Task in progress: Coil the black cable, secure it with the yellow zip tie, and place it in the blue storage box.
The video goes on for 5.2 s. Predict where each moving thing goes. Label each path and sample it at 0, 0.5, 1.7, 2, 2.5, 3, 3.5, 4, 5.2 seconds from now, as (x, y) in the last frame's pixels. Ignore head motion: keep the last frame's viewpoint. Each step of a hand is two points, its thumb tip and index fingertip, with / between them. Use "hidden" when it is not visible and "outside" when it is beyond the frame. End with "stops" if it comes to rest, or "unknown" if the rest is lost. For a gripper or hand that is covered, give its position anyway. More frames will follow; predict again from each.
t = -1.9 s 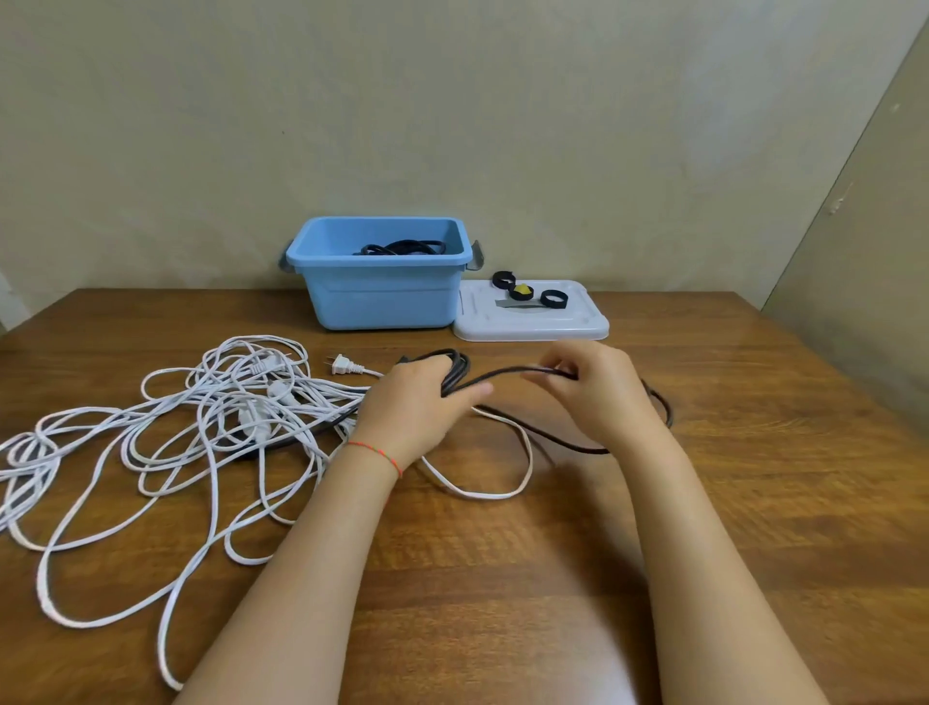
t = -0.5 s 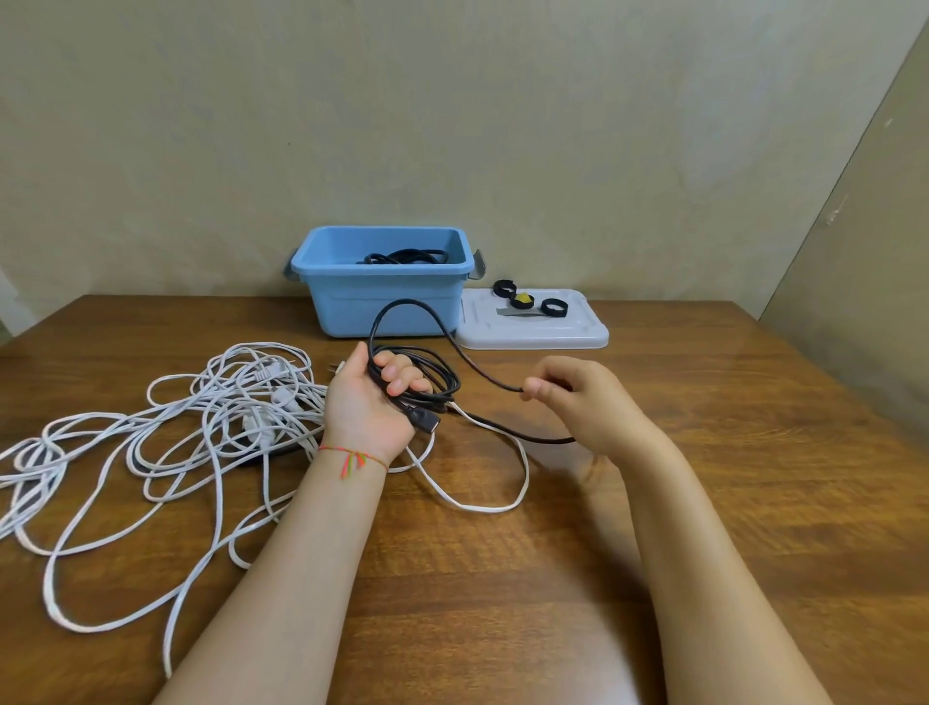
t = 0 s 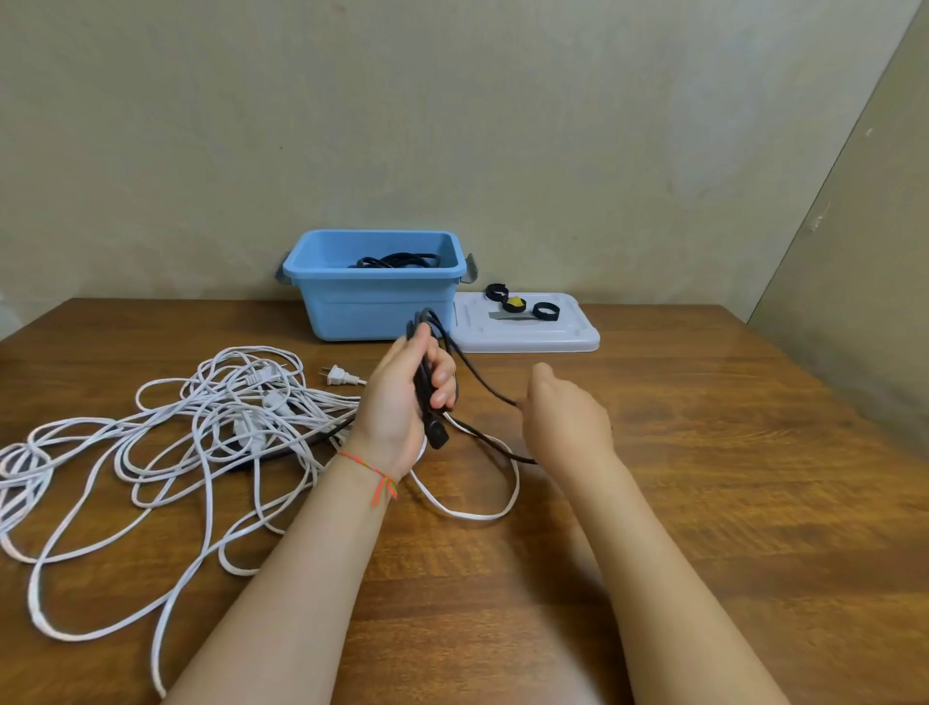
black cable: (430, 375) (456, 352) (492, 309) (467, 323) (469, 365) (443, 357) (399, 369) (411, 359) (487, 382)
left hand: (426, 325)/(431, 357) (483, 361)/(479, 382) (502, 323)/(481, 354) (469, 328)/(455, 352) (475, 369)/(454, 378) (448, 362)/(436, 371) (389, 379)/(379, 383) (374, 355)/(365, 361) (392, 405)/(389, 395)
right hand: (536, 401)/(538, 395) (460, 419)/(464, 397) (561, 233)/(549, 244) (589, 252)/(586, 274) (611, 317)/(605, 326) (447, 366)/(440, 374) (446, 346)/(436, 357) (536, 309)/(527, 326) (638, 312)/(619, 305)

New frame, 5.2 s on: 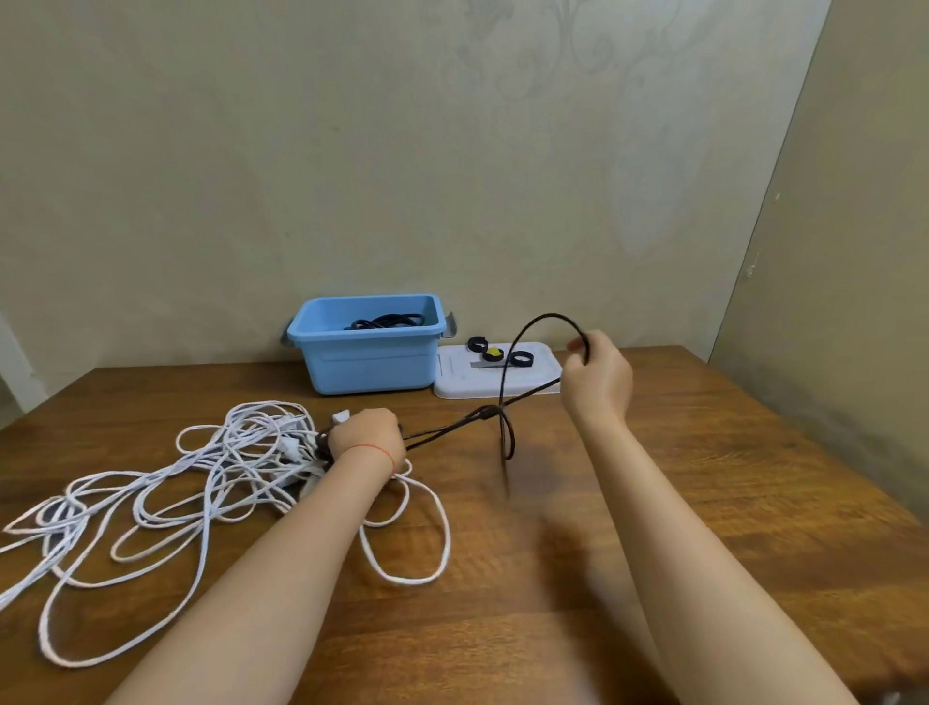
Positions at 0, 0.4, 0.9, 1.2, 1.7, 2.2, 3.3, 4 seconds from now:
black cable: (464, 422) (444, 394) (436, 397) (465, 414) (417, 427) (442, 391) (413, 360) (457, 456)
left hand: (382, 446)/(380, 438) (415, 377)/(398, 384) (436, 374)/(421, 389) (450, 383)/(428, 403) (414, 426)/(395, 448) (453, 393)/(429, 418) (441, 353)/(447, 390) (455, 400)/(425, 434)
right hand: (585, 355)/(571, 350) (572, 385)/(595, 361) (593, 362)/(601, 371) (519, 401)/(505, 396) (450, 451)/(445, 440) (467, 406)/(461, 390) (435, 459)/(436, 456) (555, 445)/(550, 444)

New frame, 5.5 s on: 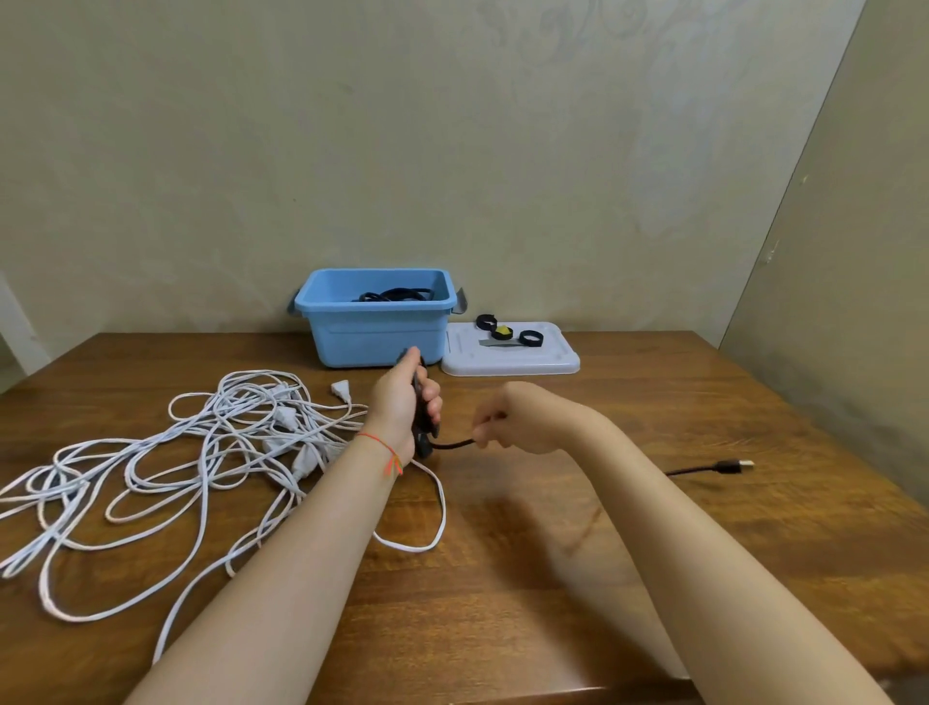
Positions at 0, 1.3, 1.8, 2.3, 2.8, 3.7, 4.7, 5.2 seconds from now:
black cable: (424, 419) (412, 385) (459, 439) (491, 428) (473, 396) (468, 400) stops
yellow cable tie: (504, 330) (504, 330) (504, 330) (504, 330) (504, 330) (493, 344) (474, 354) (482, 339)
black strap loop: (501, 334) (501, 334) (501, 334) (501, 334) (501, 334) (490, 346) (470, 349) (478, 349)
left hand: (420, 350)/(427, 382) (363, 327)/(389, 362) (473, 353)/(461, 417) (466, 330)/(491, 400) (467, 339)/(472, 378) (455, 359)/(458, 376) (464, 348)/(466, 356) (469, 348)/(467, 368)
right hand: (472, 431)/(475, 439) (495, 442)/(494, 453) (453, 397)/(478, 397) (473, 354)/(498, 385) (524, 348)/(517, 362) (503, 339)/(492, 333) (480, 352)/(481, 353) (486, 335)/(478, 340)

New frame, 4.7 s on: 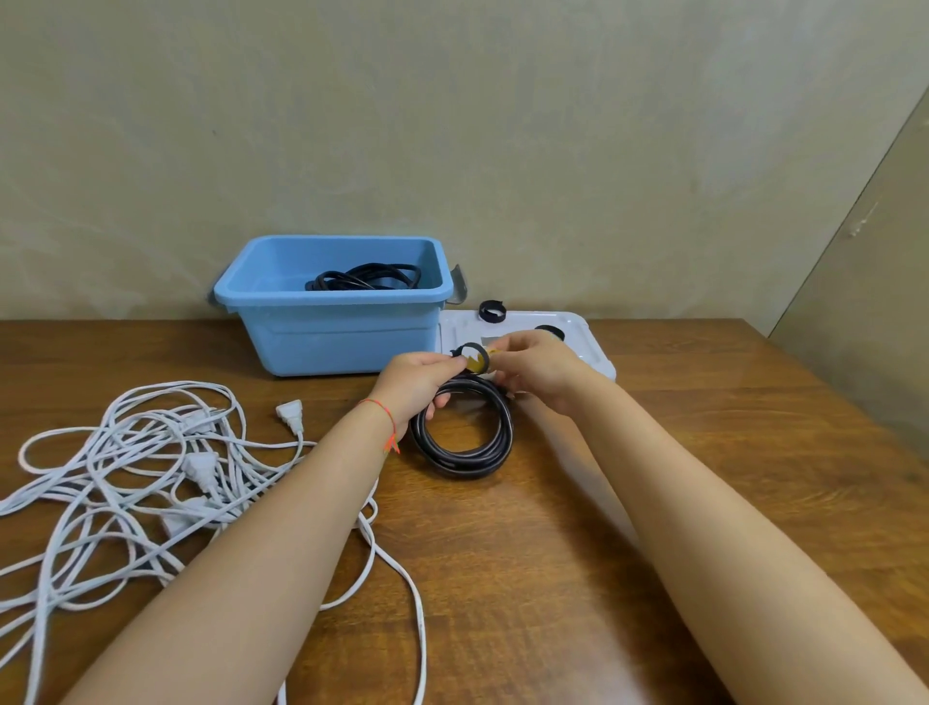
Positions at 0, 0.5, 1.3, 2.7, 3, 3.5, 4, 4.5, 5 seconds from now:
black cable: (463, 426) (465, 428) (503, 532) (500, 576) (501, 578) (486, 576) stops
yellow cable tie: (476, 362) (488, 341) (496, 448) (520, 474) (524, 480) (543, 501) (491, 504) (541, 492) (530, 506)
black strap loop: (472, 356) (482, 355) (527, 380) stops
left hand: (463, 356)/(465, 364) (470, 354)/(467, 380) (498, 475)/(494, 486) (497, 493)/(502, 498) (500, 501)/(503, 501) (478, 497)/(481, 519) (481, 487)/(489, 499) (487, 493)/(488, 514) (486, 494)/(489, 517)
right hand: (485, 359)/(486, 362) (493, 336)/(483, 342) (500, 442)/(505, 429) (517, 461)/(524, 454) (534, 453)/(530, 447) (610, 449)/(582, 434) (487, 513)/(459, 472) (582, 421)/(557, 434) (582, 421)/(574, 411)

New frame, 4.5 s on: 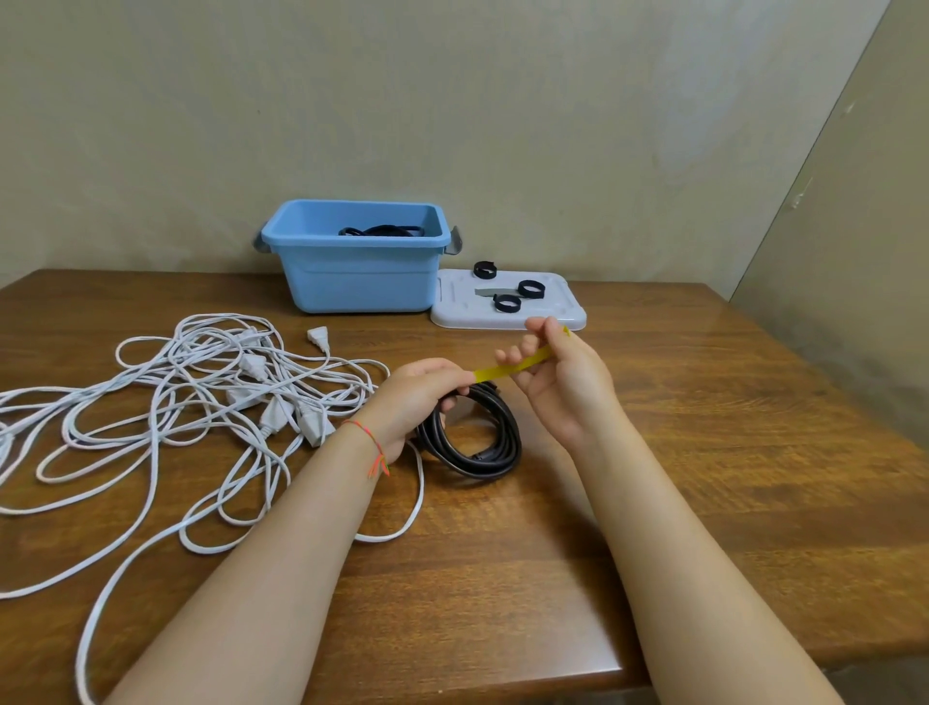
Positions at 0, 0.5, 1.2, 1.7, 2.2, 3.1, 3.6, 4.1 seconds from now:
black cable: (473, 432) (473, 434) (470, 434) (482, 454) (479, 449) (469, 436) (455, 396) (454, 393)
yellow cable tie: (511, 366) (503, 376) (487, 407) (511, 374) (506, 398) (499, 415) (466, 376) (456, 355)
left hand: (473, 375)/(473, 389) (472, 376)/(474, 391) (468, 371)/(470, 389) (503, 384)/(499, 402) (493, 384)/(490, 401) (486, 372)/(481, 378) (453, 346)/(439, 332) (436, 336)/(462, 349)
right hand: (543, 320)/(524, 326) (542, 316)/(537, 310) (487, 372)/(483, 370) (532, 309)/(518, 324) (508, 351)/(501, 363) (478, 387)/(483, 386) (463, 363)/(447, 364) (464, 363)/(448, 348)

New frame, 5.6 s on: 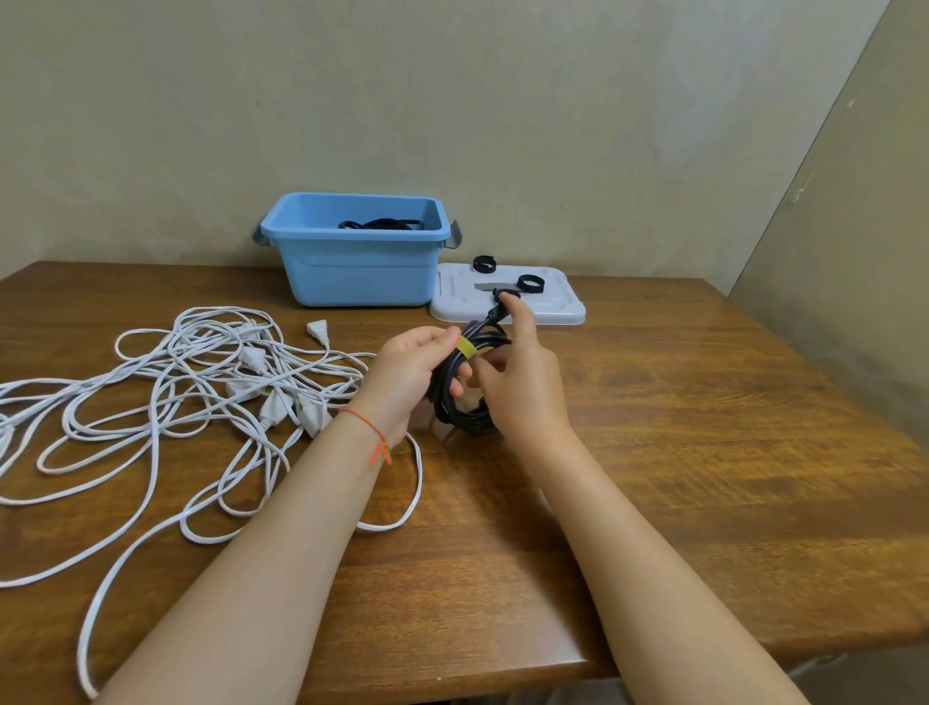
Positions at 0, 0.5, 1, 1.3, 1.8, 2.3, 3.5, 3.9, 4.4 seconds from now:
black cable: (464, 384) (468, 398) (470, 399) (474, 403) (473, 406) (469, 394) (457, 399) stops
yellow cable tie: (466, 347) (472, 343) (470, 344) (471, 346) (456, 329) (462, 307) (460, 330) (458, 350) (470, 343)
left hand: (457, 329)/(471, 350) (466, 328)/(477, 359) (461, 334)/(476, 345) (472, 332)/(485, 352) (478, 347)/(488, 355) (473, 338)/(477, 352) (446, 337)/(460, 348) (443, 340)/(460, 342) (444, 329)/(448, 338)
right hand: (480, 353)/(503, 292) (475, 368)/(478, 314) (476, 367)/(467, 324) (470, 329)/(465, 324) (447, 315)/(450, 323) (452, 300)/(456, 309) (455, 331)/(452, 330) (450, 352)/(448, 342) (467, 337)/(448, 342)

